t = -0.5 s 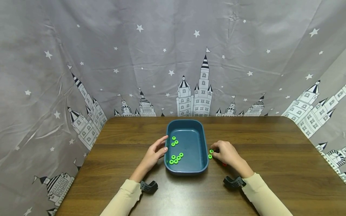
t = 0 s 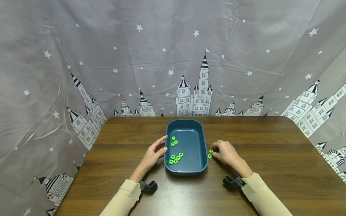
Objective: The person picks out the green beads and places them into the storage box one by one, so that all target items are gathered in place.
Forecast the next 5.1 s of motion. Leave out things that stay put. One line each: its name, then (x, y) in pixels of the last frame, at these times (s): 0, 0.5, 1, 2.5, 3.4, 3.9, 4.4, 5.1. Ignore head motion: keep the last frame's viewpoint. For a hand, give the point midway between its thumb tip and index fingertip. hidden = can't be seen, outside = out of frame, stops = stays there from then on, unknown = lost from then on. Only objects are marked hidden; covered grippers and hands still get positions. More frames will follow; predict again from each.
green ring bead: (211, 151) (211, 150) (212, 145) (184, 143) (182, 147) (183, 150) stops
right hand: (205, 151) (205, 150) (206, 145) (177, 143) (175, 149) (176, 150) stops

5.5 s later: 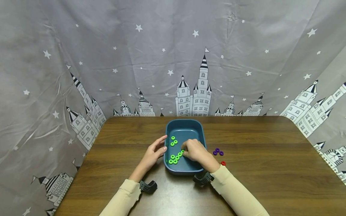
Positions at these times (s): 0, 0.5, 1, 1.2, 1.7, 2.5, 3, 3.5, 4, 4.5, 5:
green ring bead: hidden hidden hidden (209, 156) (209, 156) (209, 156) (209, 156) (209, 156) (209, 155) (211, 147) (207, 138)
right hand: (176, 152) (175, 149) (182, 140) (189, 137) (200, 139) (203, 155) (202, 156) (202, 156) (202, 155) (205, 148) (200, 138)

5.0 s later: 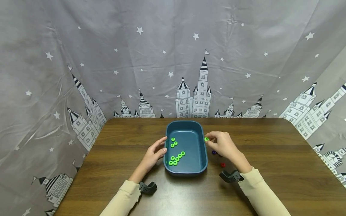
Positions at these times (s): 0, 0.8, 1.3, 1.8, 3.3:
green ring bead: (207, 139) (185, 142) (182, 147) (182, 152) (183, 158)
right hand: (200, 139) (178, 143) (175, 147) (175, 152) (177, 157)

